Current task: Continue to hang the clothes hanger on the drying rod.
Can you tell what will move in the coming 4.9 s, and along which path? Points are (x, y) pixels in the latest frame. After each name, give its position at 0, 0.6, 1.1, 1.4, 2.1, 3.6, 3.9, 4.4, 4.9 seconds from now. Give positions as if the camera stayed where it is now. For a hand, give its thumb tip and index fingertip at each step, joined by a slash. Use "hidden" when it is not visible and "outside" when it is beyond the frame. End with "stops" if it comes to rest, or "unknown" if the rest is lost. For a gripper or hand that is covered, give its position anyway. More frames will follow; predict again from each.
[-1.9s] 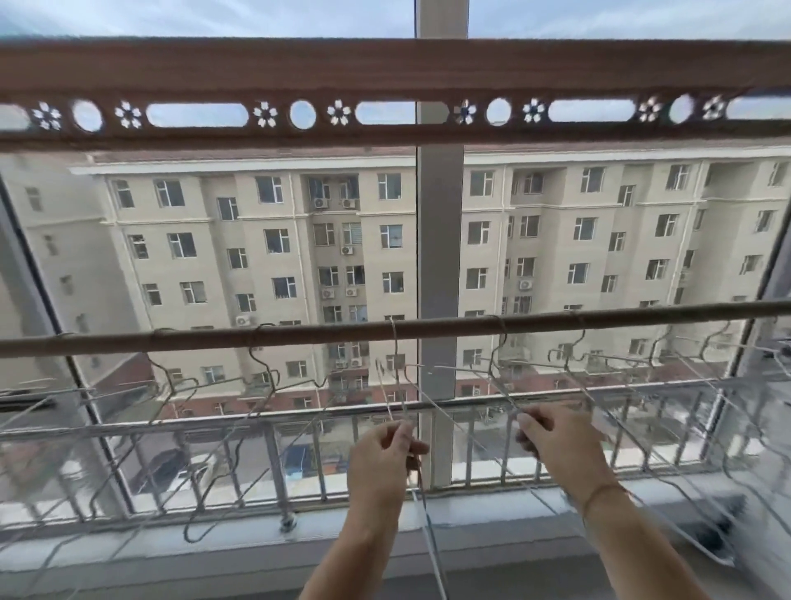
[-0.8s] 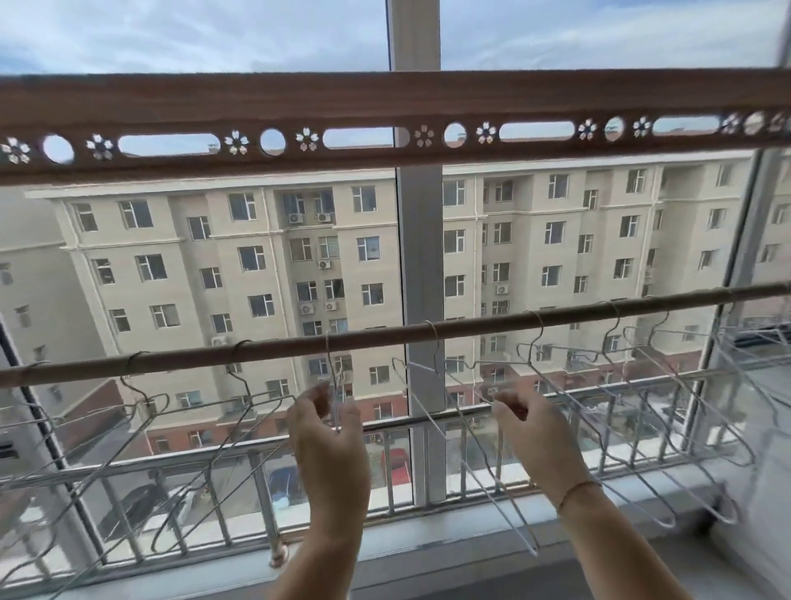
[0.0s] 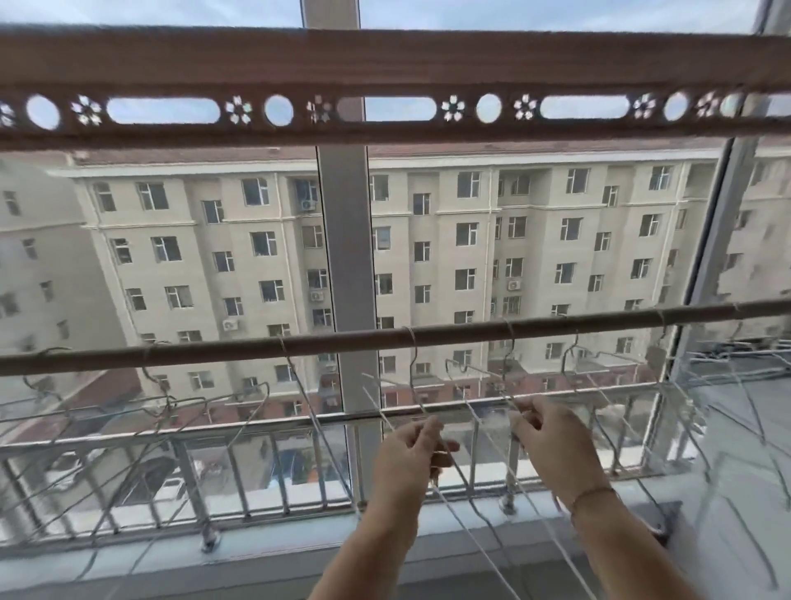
white wire hanger: (435, 458) (344, 471) (337, 444) (337, 444) (337, 444) hidden hidden hidden hidden
white wire hanger: (519, 439) (437, 454) (444, 431) (444, 431) (444, 431) hidden hidden hidden hidden
white wire hanger: (599, 414) (599, 414) (599, 414) (599, 414) (518, 427) (611, 398) (611, 398) hidden hidden
white wire hanger: (674, 402) (674, 402) (674, 402) (674, 402) (656, 421) outside outside outside hidden
left hand: (437, 417)/(450, 429) (345, 419)/(356, 435) (347, 393)/(322, 382) (540, 373)/(523, 352) (586, 393)/(585, 392) outside outside outside outside
right hand: (512, 409)/(508, 410) (423, 405)/(419, 419) (494, 386)/(491, 380) (617, 380)/(619, 372) (638, 387)/(632, 387) outside outside outside outside

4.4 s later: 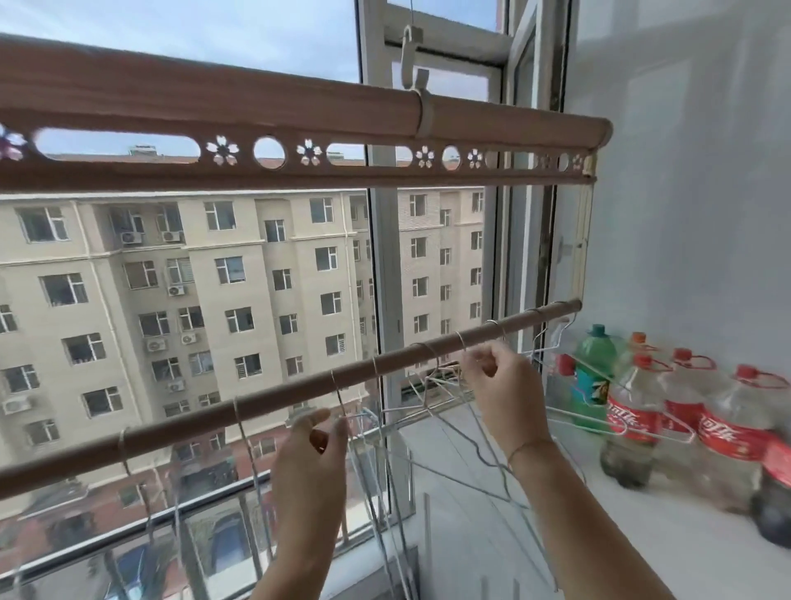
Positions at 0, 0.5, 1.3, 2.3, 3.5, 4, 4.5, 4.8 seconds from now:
white wire hanger: (358, 482) (193, 551) outside stops
white wire hanger: (393, 476) (393, 476) (393, 476) (393, 476) (393, 476) (377, 468) (366, 480) (282, 516)
white wire hanger: (451, 433) (451, 433) (451, 433) (453, 440) (431, 445) (431, 445) (405, 466) (328, 499)
white wire hanger: (494, 452) (440, 450) (440, 450) (440, 450) (442, 427) (454, 432) (418, 451) (380, 466)
white wire hanger: hidden (477, 421) (477, 421) (499, 418) (503, 400) (497, 416) (459, 430) (459, 430)
white wire hanger: (593, 384) (551, 383) (591, 369) (617, 384) hidden hidden hidden hidden
left hand: (345, 413)/(332, 407) (425, 375)/(420, 374) (431, 360)/(420, 360) (449, 390)/(442, 392) (393, 399)/(386, 400) (378, 383)/(363, 384) (363, 397)/(360, 387) (297, 410)/(290, 399)
right hand: (462, 350)/(466, 358) (552, 338)/(556, 340) (552, 312)/(554, 315) (496, 353)/(511, 361) (424, 382)/(427, 377) (448, 363)/(455, 359) (388, 392)/(388, 388) (356, 394)/(353, 398)

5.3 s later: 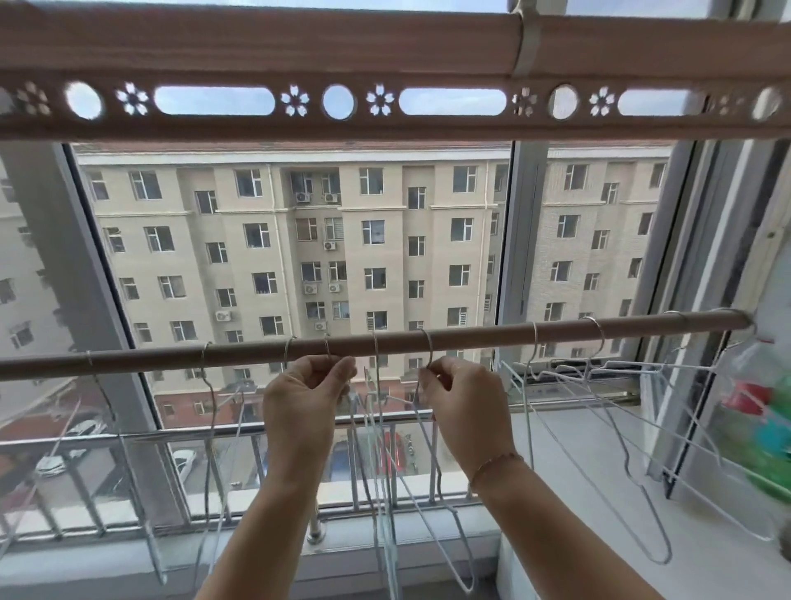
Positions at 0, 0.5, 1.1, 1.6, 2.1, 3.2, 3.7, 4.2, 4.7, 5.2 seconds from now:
white wire hanger: (297, 458) (315, 452) (216, 467) (209, 469) (131, 478) (133, 471) (96, 471) outside outside outside
white wire hanger: (352, 458) (343, 449) (213, 471) (199, 474) (113, 487) (135, 477) (124, 475) (10, 494) (71, 492) (92, 488)
white wire hanger: (383, 458) (444, 444) (277, 452) (249, 466) (220, 473) (204, 465) (204, 465) (114, 479) (114, 487) (90, 493)
white wire hanger: (433, 452) (417, 439) (417, 439) (417, 439) (309, 466) (322, 467) (48, 489) stops
left hand: (352, 360)/(350, 360) (359, 361)/(358, 359) (264, 377)/(257, 374) (224, 414)/(233, 421) (161, 421)/(164, 437) (167, 414)/(173, 426) (143, 418)/(158, 431) outside/(2, 425) (87, 454)/(82, 469) (100, 450)/(98, 469)
right hand: (420, 363)/(420, 371) (445, 375)/(446, 384) (315, 402)/(322, 411) (241, 424)/(272, 418) (241, 426)/(243, 420) (322, 410)/(313, 409) (200, 418)/(213, 408) (55, 451)/(63, 444) (96, 458)/(116, 448) (104, 458)/(105, 453)

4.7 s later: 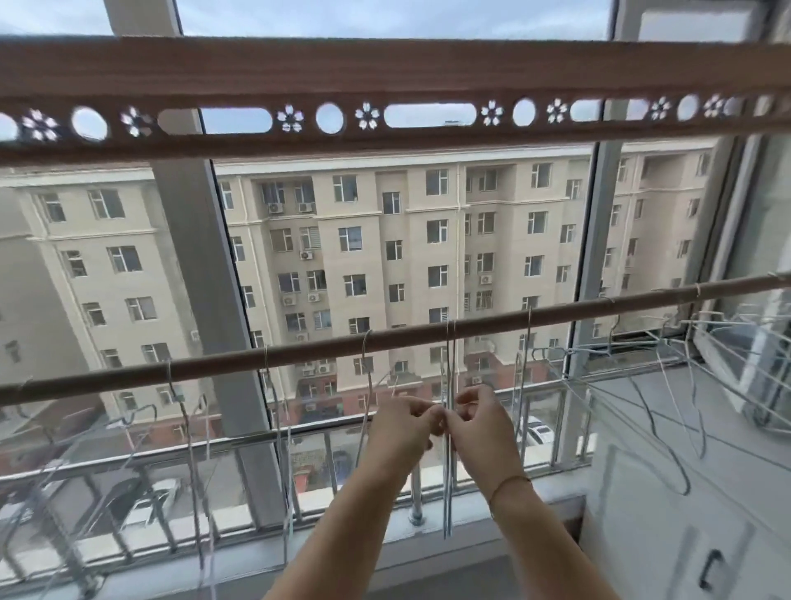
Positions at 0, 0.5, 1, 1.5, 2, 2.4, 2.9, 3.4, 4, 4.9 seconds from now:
white wire hanger: (192, 476) (192, 476) (192, 476) (192, 476) (192, 476) (192, 476) (192, 476) (192, 476) (215, 496) (157, 513)
white wire hanger: (282, 458) (282, 458) (282, 458) (282, 458) (282, 458) (282, 458) (282, 458) (282, 458) (263, 454) (233, 464)
white wire hanger: (365, 439) (365, 439) (365, 439) (355, 437) (346, 451) (314, 466) (304, 472) (275, 482) stops
white wire hanger: (445, 433) (448, 432) (407, 435) (413, 440) (413, 440) (403, 442) (395, 445) (373, 442) stops
left hand: (442, 404)/(453, 413) (447, 401)/(457, 414) (401, 404)/(409, 417) (393, 410)/(396, 422) (365, 417)/(366, 434) (330, 427)/(338, 451) (312, 433)/(323, 456) (179, 426)/(163, 426) (193, 458)/(193, 494) (138, 472)/(140, 512)
right hand: (445, 408)/(454, 399) (451, 407)/(446, 404) (452, 404)/(444, 400) (456, 400)/(459, 389) (397, 411)/(410, 395) (390, 419)/(389, 427) (387, 418)/(386, 432) (284, 439)/(287, 429) (247, 462)/(256, 445) (219, 444)/(232, 431)

